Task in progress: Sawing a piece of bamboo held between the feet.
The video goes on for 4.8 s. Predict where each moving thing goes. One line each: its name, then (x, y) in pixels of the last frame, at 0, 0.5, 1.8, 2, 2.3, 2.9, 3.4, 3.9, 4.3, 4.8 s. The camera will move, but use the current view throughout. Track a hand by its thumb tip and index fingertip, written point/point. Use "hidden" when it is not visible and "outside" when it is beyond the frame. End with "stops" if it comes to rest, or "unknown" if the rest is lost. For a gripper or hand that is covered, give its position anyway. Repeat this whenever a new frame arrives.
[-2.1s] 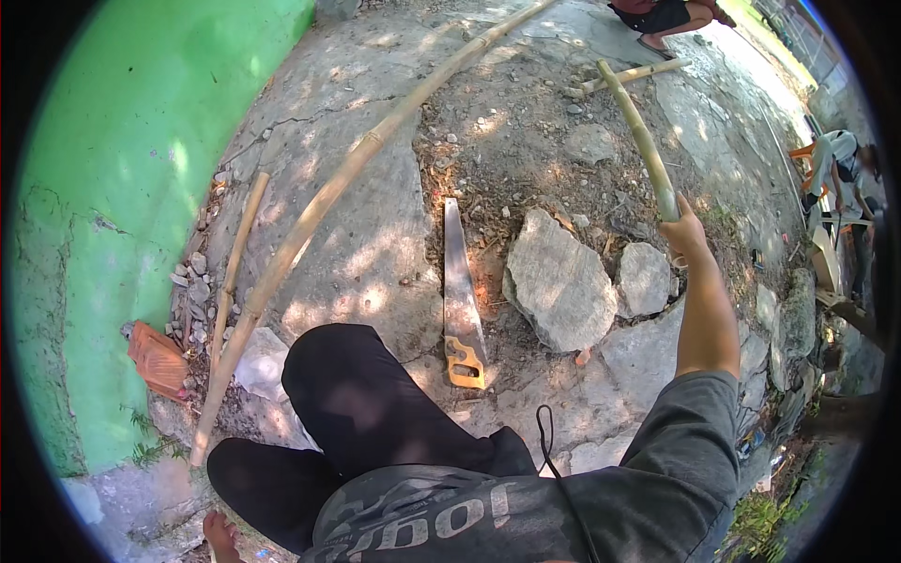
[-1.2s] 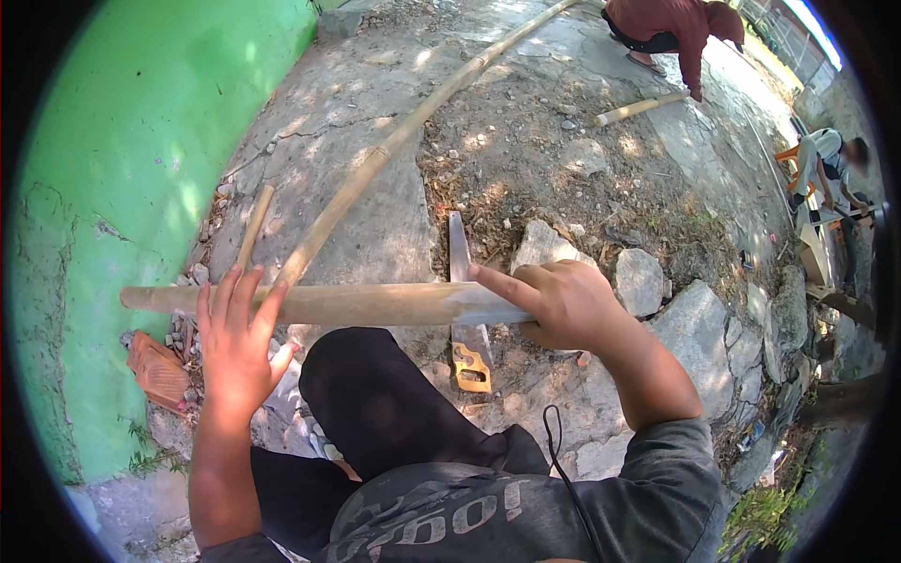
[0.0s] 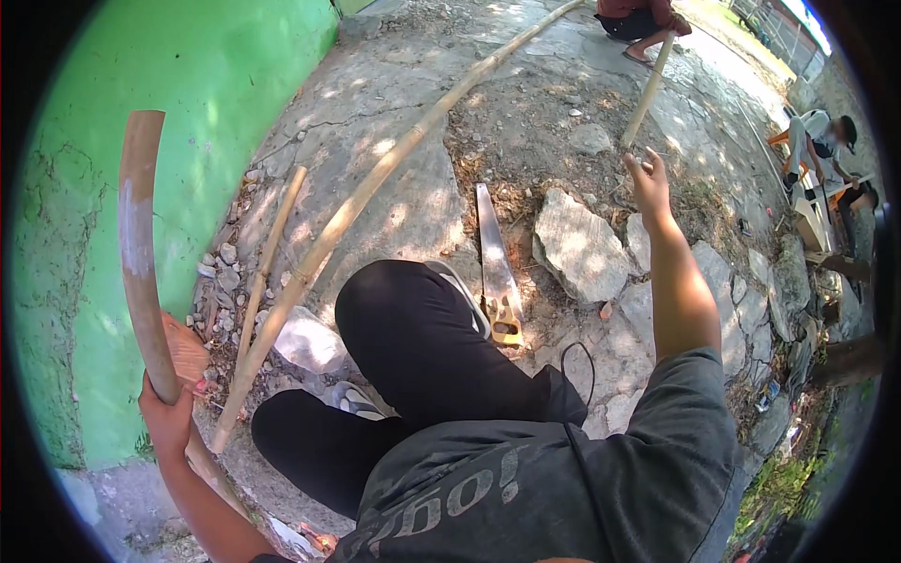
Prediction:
bamboo piece with white paint patch: (156, 359) (145, 311) (125, 348) (154, 401) (198, 468) (258, 522) (250, 453) (230, 411) (229, 417) (240, 406)
short plain bamboo piece: (649, 91) (649, 91) (555, 94) (524, 117) (439, 115) (223, 262) (201, 363) (188, 386) (190, 391) (197, 405)
left hand: (182, 384)/(163, 362) (168, 323)/(153, 305) (148, 350)/(131, 341) (172, 398)/(156, 392) (210, 470)/(189, 465) (270, 533)/(252, 523) (248, 463)/(243, 452) (240, 402)/(236, 387) (239, 403)/(238, 393) (238, 411)/(236, 397)
right hand: (626, 153)/(645, 145) (631, 165)/(650, 178) (552, 160)/(555, 163) (542, 199)/(544, 198) (531, 226)/(544, 216) (395, 156)/(371, 139) (289, 205)/(264, 204) (290, 223)/(264, 220) (284, 221)/(257, 220) (282, 249)/(257, 248)

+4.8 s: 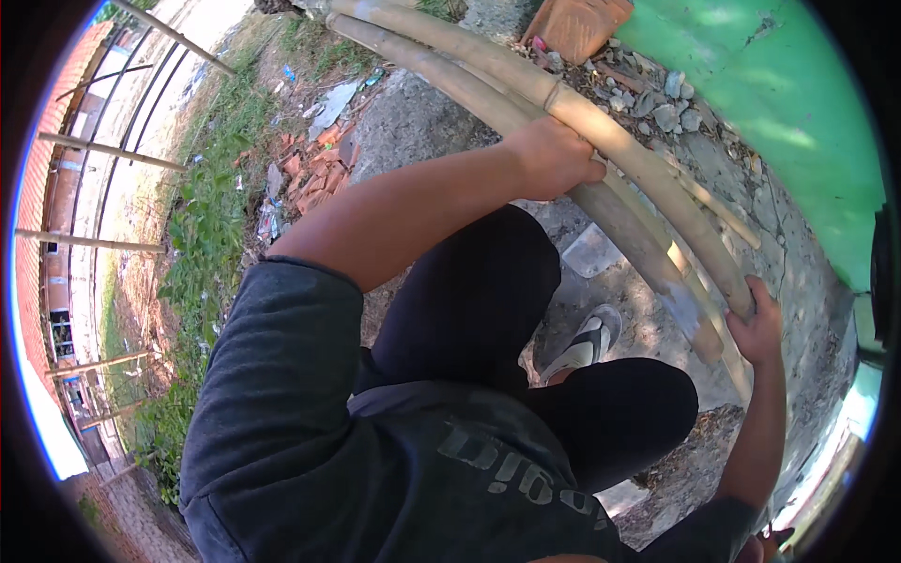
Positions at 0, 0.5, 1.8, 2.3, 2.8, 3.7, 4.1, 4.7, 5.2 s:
bamboo piece with white paint patch: (570, 176) (536, 188) (640, 156) (611, 165) (617, 167) (619, 176) (620, 180) (610, 175) (626, 197)
short plain bamboo piece: (594, 124) (650, 147) (713, 233) stops
left hand: (564, 173)/(582, 171) (518, 178)/(535, 171) (631, 180)/(653, 162) (607, 186)/(617, 171) (611, 186)/(623, 169) (610, 187)/(619, 173) (609, 190)/(621, 171) (594, 176)/(607, 166) (595, 177)/(618, 155)
right hand: (732, 309)/(744, 276) (738, 279)/(746, 255) (709, 302)/(724, 271) (699, 287)/(705, 255) (700, 287)/(706, 254) (697, 287)/(701, 254) (695, 288)/(700, 256) (684, 284)/(693, 252) (710, 418)/(715, 421)

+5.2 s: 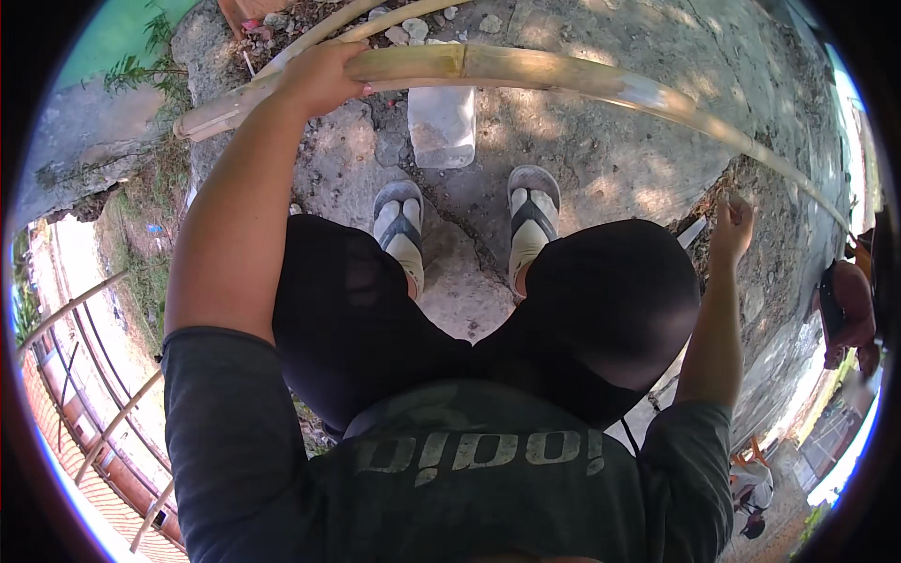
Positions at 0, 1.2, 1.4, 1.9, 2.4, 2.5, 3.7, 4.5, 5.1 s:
bamboo piece with white paint patch: (415, 63) (462, 57) (452, 56) stops
hand saw with yellow handle: (690, 234) (632, 286) (635, 283) (723, 315) (734, 227) (732, 218) (717, 190) (716, 209) (719, 205)
left hand: (363, 83)/(365, 40) (349, 84)/(349, 40) stops
right hand: (723, 196)/(732, 194) (571, 304)/(580, 316) (572, 306)/(580, 315) (695, 363)/(691, 363) (714, 284)/(707, 282) (712, 271)/(704, 274) (706, 230)/(696, 229) (700, 258)/(690, 255) (702, 258)/(692, 258)

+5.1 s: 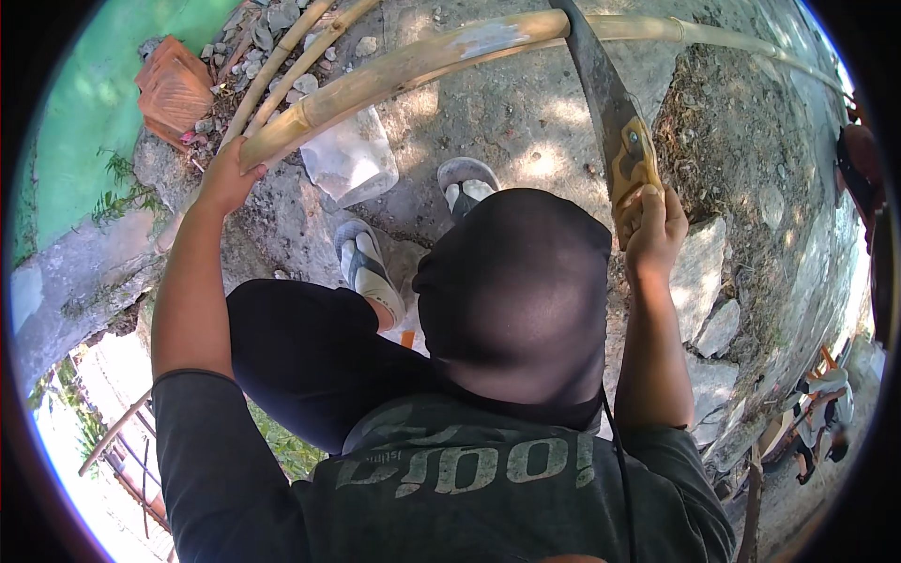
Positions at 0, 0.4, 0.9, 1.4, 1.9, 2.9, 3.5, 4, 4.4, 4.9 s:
bamboo piece with white paint patch: (335, 101) (337, 106) (340, 102) (346, 99) (341, 98) (304, 91) (300, 89) (274, 17) (265, 63) (265, 63)
long bamboo pole: (617, 27) (617, 27) (617, 27) (617, 27) (617, 27) (617, 27) (617, 27) (617, 27) (549, 29) (544, 32)
hand saw with yellow handle: (617, 113) (611, 121) (613, 118) (619, 104) (641, 130) (679, 222) (677, 221) (680, 222) (686, 214) (699, 215)
left hand: (262, 163)/(244, 132) (262, 165)/(246, 133) (262, 161)/(248, 131) (269, 158)/(255, 129) (266, 157)/(251, 129) (241, 166)/(220, 141) (254, 143)/(233, 118) (251, 51)/(224, 38) (295, 162)/(280, 124) (296, 156)/(272, 143)
right hand: (647, 183)/(636, 188) (635, 186)/(626, 194) (638, 178)/(630, 191) (651, 173)/(639, 176) (674, 215)/(665, 225) (673, 289)/(666, 296) (671, 279)/(668, 279) (677, 275)/(678, 275) (685, 271)/(682, 272) (697, 280)/(701, 279)

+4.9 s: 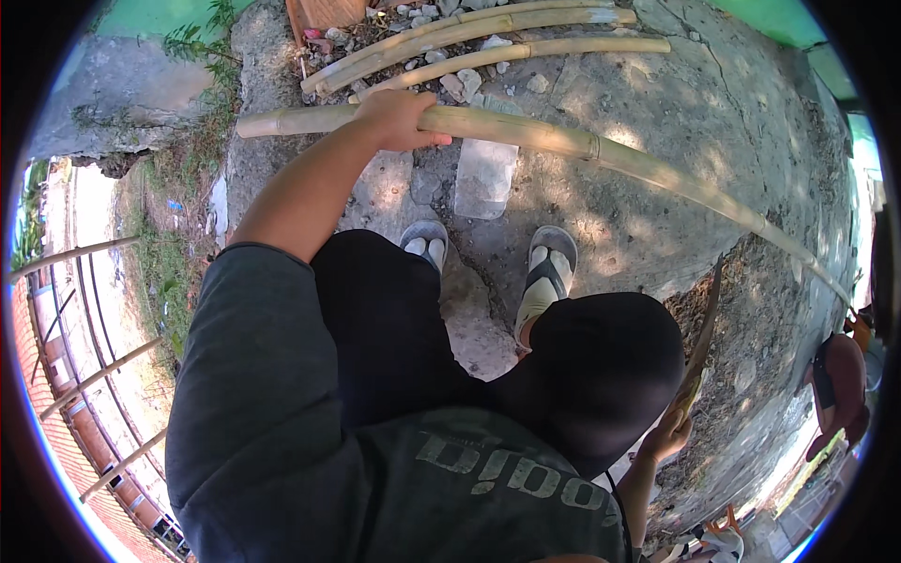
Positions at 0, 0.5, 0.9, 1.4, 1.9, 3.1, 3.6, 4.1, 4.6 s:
long bamboo pole: (690, 186) (652, 195) (633, 191) (652, 194) (666, 190) (675, 160) (660, 144) (673, 151) (672, 161)
hand saw with yellow handle: (698, 359) (692, 352) (689, 286) (680, 286) stops
left hand: (444, 140)/(422, 108) (303, 163)/(289, 130) (312, 160)/(301, 118) (346, 143)/(346, 84) (381, 153)/(394, 99) (352, 198)/(340, 177) (406, 170)/(386, 139) (384, 175)/(378, 133) (379, 179)/(373, 141)
right hand: (682, 406)/(681, 406) (676, 400)/(676, 402) (654, 382)/(656, 383) (643, 356)/(646, 358) (732, 239)/(715, 248) (677, 141)/(692, 167) (699, 171)/(725, 165) (674, 168)/(695, 147) (644, 333)/(647, 331)

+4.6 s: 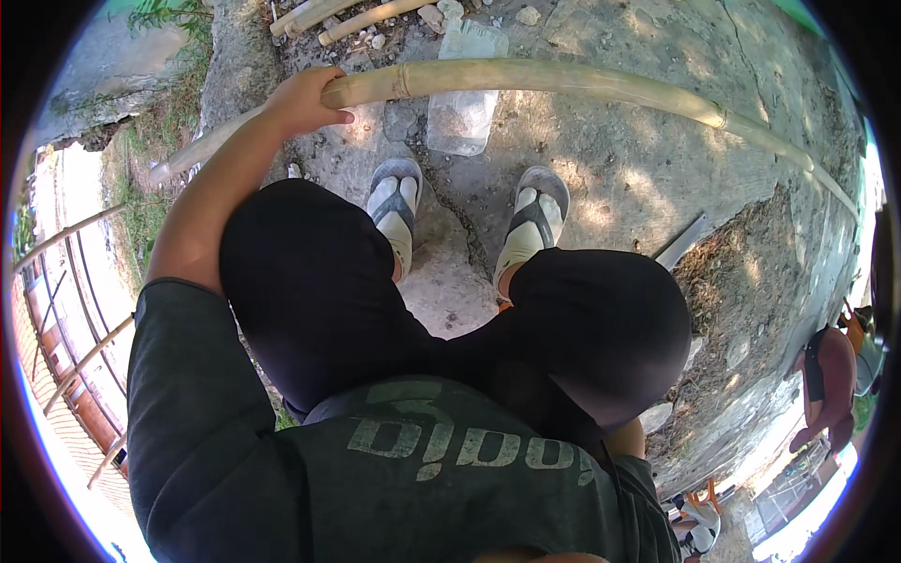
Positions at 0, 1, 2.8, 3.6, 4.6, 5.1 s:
white stone block: (466, 96) (466, 96) (465, 93) (482, 80) stops
left hand: (347, 111)/(343, 72) (345, 113)/(345, 68) (471, 164)/(442, 138) (494, 143)/(419, 115) (498, 135)/(447, 125) (501, 135)/(432, 122)
right hand: (639, 294)/(642, 292) (626, 306)/(626, 305) (648, 37)/(654, 37) (495, 30)/(519, 26) (462, 29)/(500, 1) outside

